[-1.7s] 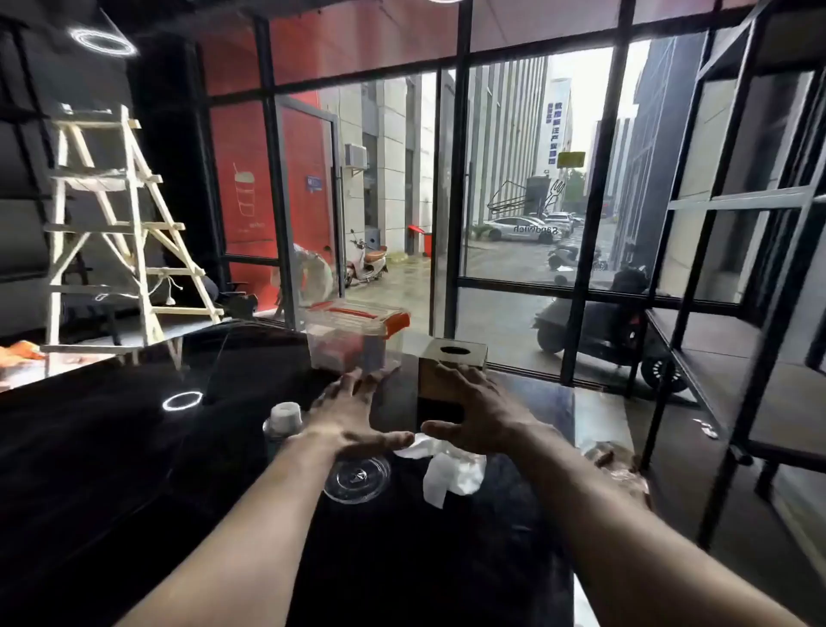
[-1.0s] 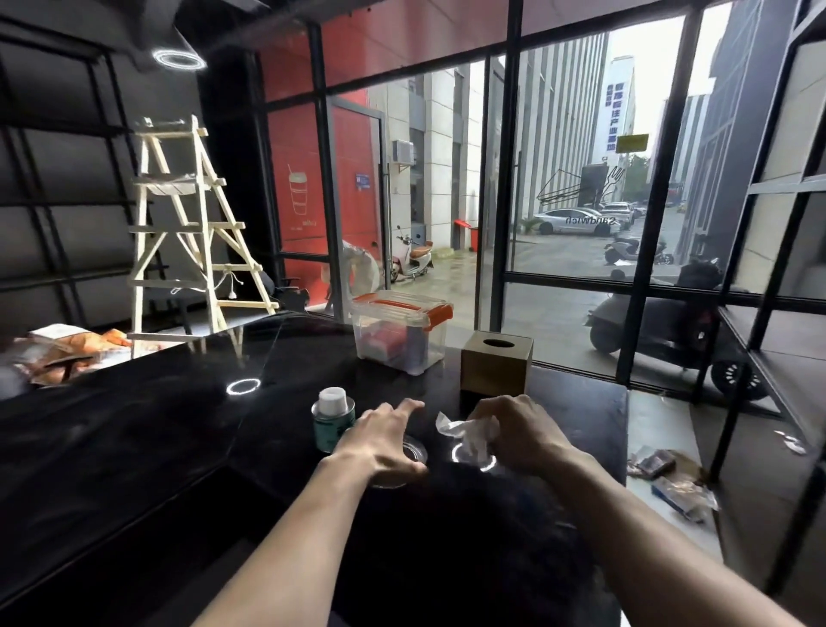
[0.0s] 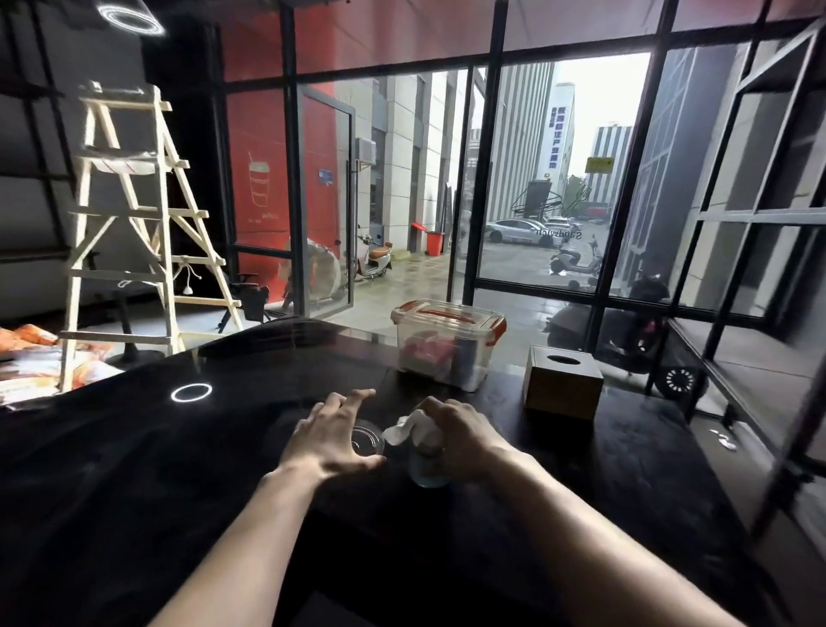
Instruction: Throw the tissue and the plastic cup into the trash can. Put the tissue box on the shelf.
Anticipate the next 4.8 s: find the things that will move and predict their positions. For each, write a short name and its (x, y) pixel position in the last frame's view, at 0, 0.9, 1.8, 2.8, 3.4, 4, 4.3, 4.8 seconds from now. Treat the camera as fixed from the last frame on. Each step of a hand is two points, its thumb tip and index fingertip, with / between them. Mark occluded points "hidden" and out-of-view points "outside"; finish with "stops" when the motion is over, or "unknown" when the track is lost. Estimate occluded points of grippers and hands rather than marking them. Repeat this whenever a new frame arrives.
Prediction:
crumpled white tissue: (413, 430) outside outside outside outside outside hidden hidden
clear plastic cup: (364, 441) outside outside outside hidden hidden hidden hidden
small green bottle with white cap: (429, 463) outside outside outside hidden hidden hidden hidden
left hand: (385, 462)/(374, 389) outside/(809, 418) outside outside outside outside outside outside
right hand: (422, 459)/(416, 419) outside outside outside outside outside outside outside

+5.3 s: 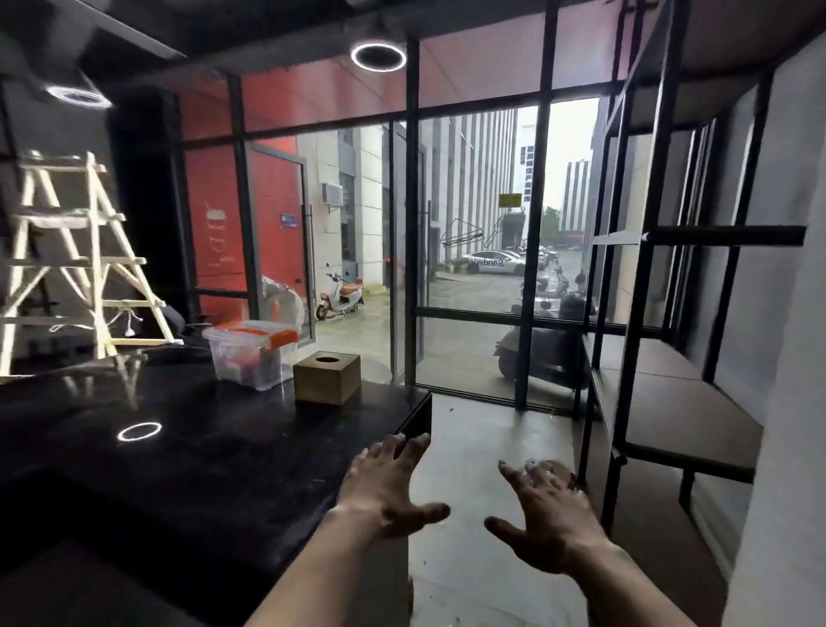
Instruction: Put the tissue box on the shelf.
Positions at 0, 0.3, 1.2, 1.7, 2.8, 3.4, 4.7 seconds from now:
wooden tissue box: (327, 378) (327, 378) (325, 376) (334, 379) (573, 447) (552, 407) (553, 310)
left hand: (449, 506)/(428, 428) (362, 408)/(334, 363) (304, 343)/(305, 355) (317, 362)/(319, 364) (550, 417)/(544, 416) (535, 386)/(530, 386) (547, 302)/(545, 304)
right hand: (485, 512)/(503, 454) (413, 445)/(435, 403) (336, 357)/(362, 363) (342, 362)/(359, 369) (598, 420)/(610, 426) (570, 390)/(578, 392) (561, 302)/(565, 305)

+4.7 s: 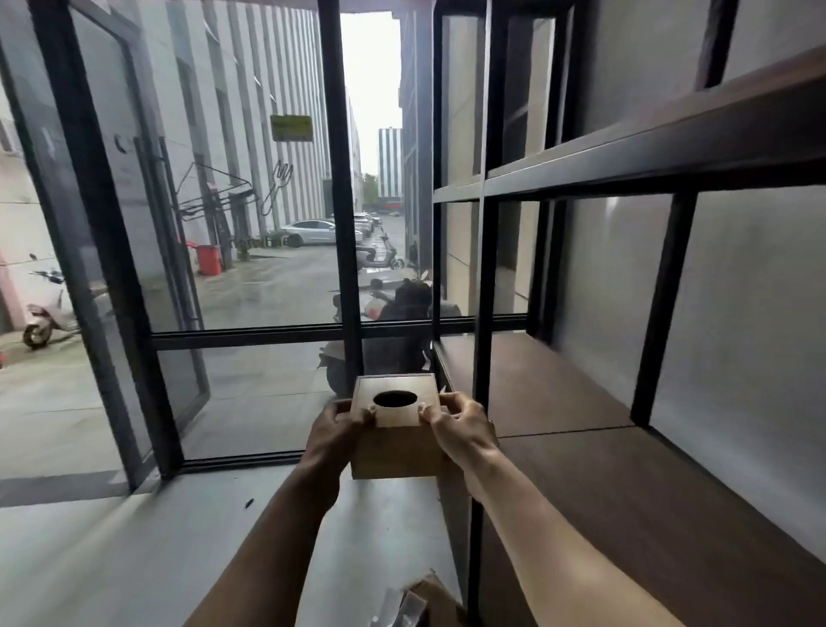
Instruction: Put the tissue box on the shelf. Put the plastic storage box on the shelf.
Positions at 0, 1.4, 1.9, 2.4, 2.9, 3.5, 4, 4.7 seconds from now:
wooden tissue box: (395, 427) (620, 534) (607, 557) stops
left hand: (371, 407)/(364, 405) (597, 501)/(613, 507) (581, 529)/(599, 528) (570, 501)/(597, 489) (478, 495)/(548, 474) outside unknown
right hand: (418, 402)/(428, 399) (632, 528)/(655, 547) (607, 544)/(638, 570) (573, 523)/(640, 557) (491, 515)/(572, 548) outside unknown

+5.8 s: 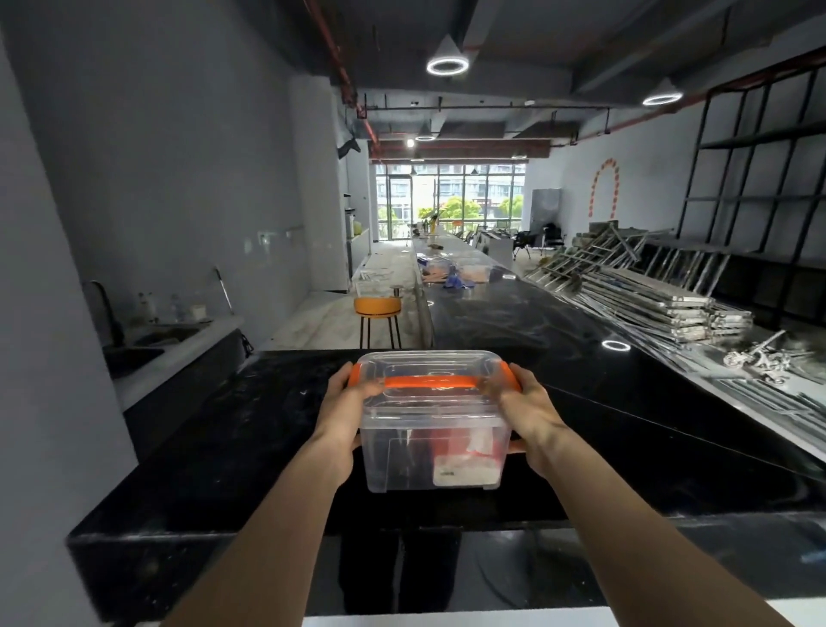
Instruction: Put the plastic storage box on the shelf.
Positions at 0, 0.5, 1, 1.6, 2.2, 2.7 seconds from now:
clear storage box with orange latches: (432, 421) (100, 554) hidden hidden hidden hidden
left hand: (385, 389)/(357, 365) outside unknown
right hand: (475, 368)/(502, 365) (149, 476)/(204, 434) unknown

